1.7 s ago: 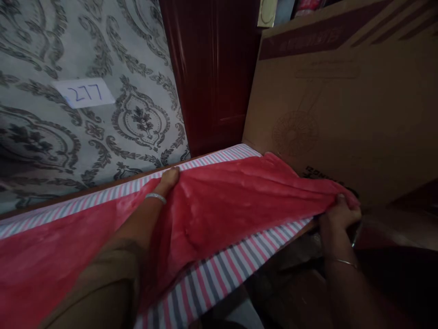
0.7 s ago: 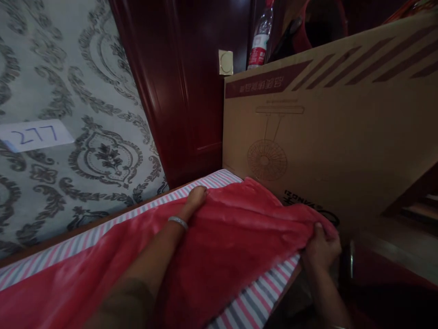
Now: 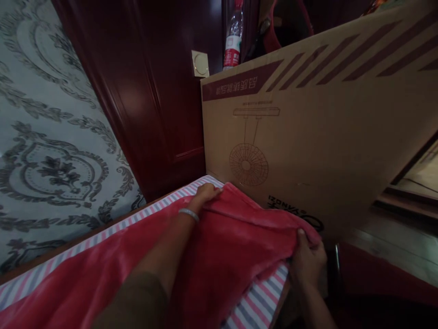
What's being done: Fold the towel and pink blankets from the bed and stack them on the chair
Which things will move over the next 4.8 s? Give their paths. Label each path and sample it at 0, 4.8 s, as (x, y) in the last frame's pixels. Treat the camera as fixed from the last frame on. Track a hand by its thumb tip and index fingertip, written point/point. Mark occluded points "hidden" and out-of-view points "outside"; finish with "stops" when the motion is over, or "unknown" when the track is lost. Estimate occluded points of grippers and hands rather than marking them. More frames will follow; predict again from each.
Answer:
pink fleece blanket: (185, 260) outside
right hand: (300, 230)/(300, 229) (260, 239)/(263, 240)

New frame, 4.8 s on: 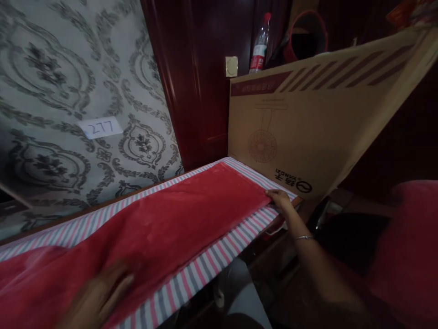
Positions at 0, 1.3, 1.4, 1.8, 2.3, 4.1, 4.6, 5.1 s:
pink fleece blanket: (147, 238) (209, 205) (211, 204) (215, 202) (217, 202) (158, 245) (169, 249) (160, 254)
left hand: (127, 276)/(136, 265) (223, 163)/(218, 167) (223, 162)/(220, 164) (225, 159)/(224, 160) (226, 160)/(224, 161) (136, 211)/(136, 215) unknown

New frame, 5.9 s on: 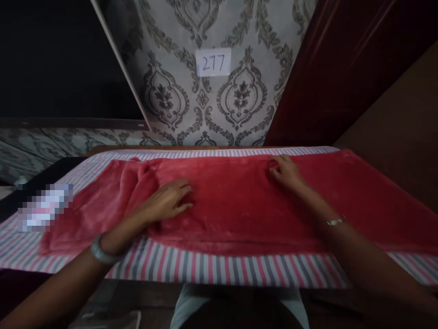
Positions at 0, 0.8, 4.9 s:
pink fleece blanket: (229, 203) (232, 203) (231, 214)
left hand: (192, 203)/(193, 196) (182, 239)/(193, 235) (160, 252)/(159, 240)
right hand: (270, 169)/(266, 163) (288, 247)/(278, 243) (192, 170)/(196, 169)

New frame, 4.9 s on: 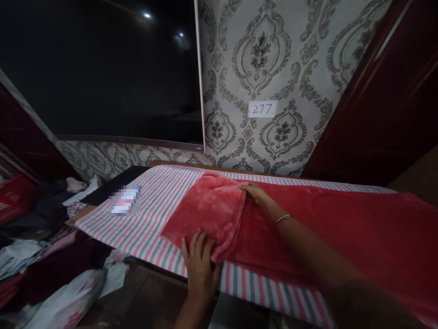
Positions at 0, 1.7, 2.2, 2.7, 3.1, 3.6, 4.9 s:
pink fleece blanket: (281, 233) (216, 213) (220, 219) (248, 204) (293, 226) (318, 237) (318, 239)
left hand: (214, 254)/(215, 242) (118, 207)/(115, 209) unknown
right hand: (238, 187)/(241, 187) (200, 178)/(203, 178) (197, 182)/(196, 174) unknown

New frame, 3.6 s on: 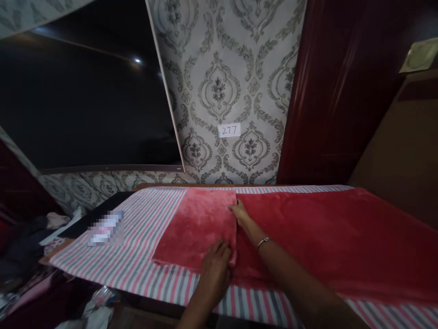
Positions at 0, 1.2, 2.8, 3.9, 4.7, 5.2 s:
pink fleece blanket: (284, 239) (281, 241) (258, 237) (259, 220) (264, 233) (265, 231)
left hand: (221, 267)/(233, 251) (223, 250)/(228, 240) (224, 193)/(220, 187) (245, 202)/(243, 193) (248, 205)/(248, 196) (248, 204)/(246, 195)
right hand: (227, 206)/(227, 198) (219, 202)/(224, 186) (292, 215)/(290, 203) (384, 199)/(375, 187) (359, 189)/(355, 190) (368, 184)/(371, 186)

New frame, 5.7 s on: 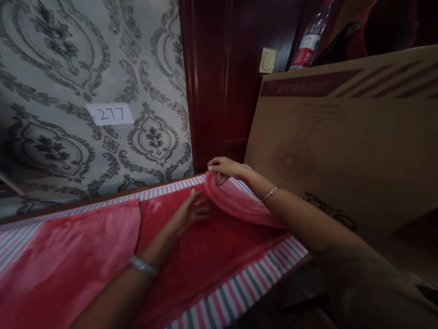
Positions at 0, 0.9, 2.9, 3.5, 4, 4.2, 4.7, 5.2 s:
pink fleece blanket: (161, 256) (140, 262) (141, 265) (139, 264) (146, 277) (149, 277) (148, 276) (143, 276)
left hand: (196, 190)/(206, 192) (208, 195)/(209, 193) unknown
right hand: (211, 169)/(210, 167) (273, 254)/(267, 237) (159, 324)/(144, 311) (211, 250)/(210, 227) (187, 198)/(189, 187) (190, 200)/(195, 190) (192, 201)/(196, 191) (122, 280)/(118, 270)

